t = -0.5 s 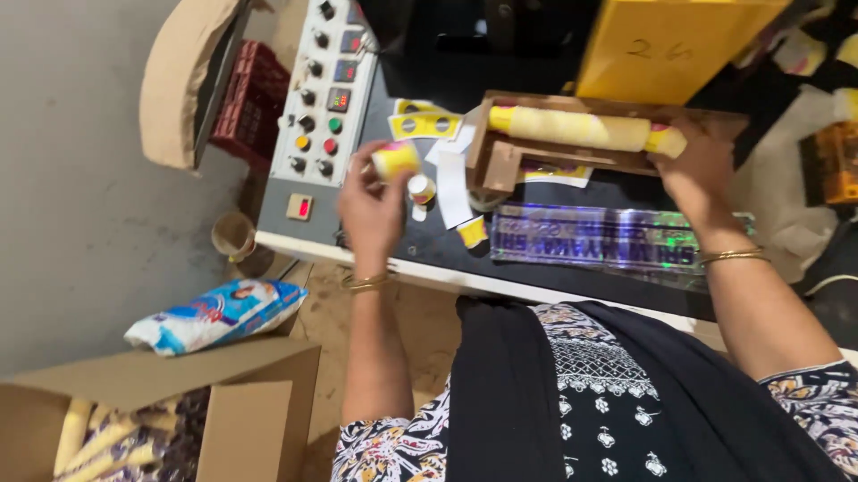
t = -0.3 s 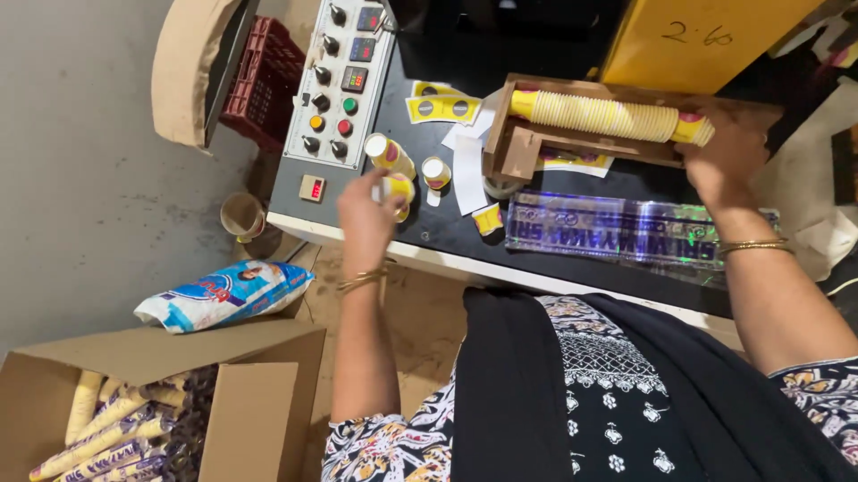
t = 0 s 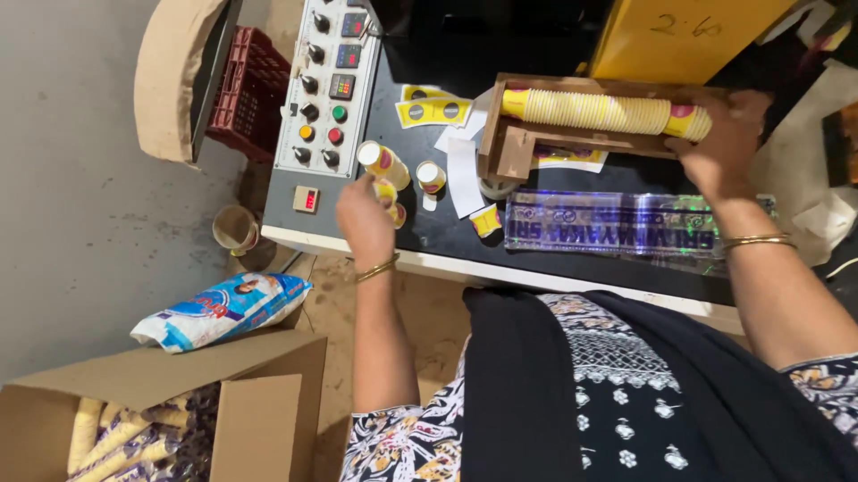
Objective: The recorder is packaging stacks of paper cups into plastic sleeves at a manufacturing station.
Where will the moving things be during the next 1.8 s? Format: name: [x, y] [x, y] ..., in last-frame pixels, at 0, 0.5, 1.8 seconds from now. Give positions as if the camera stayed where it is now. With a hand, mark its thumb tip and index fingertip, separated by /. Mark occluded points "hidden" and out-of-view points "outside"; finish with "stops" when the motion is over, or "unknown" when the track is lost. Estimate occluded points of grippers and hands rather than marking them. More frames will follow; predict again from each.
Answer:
short stack of yellow paper cups: [689, 122] [698, 97] hidden
left hand: [379, 200]/[372, 176] [401, 205]/[384, 181] [588, 202]/[594, 196]
right hand: [667, 144]/[693, 102] [683, 119]/[713, 77] outside

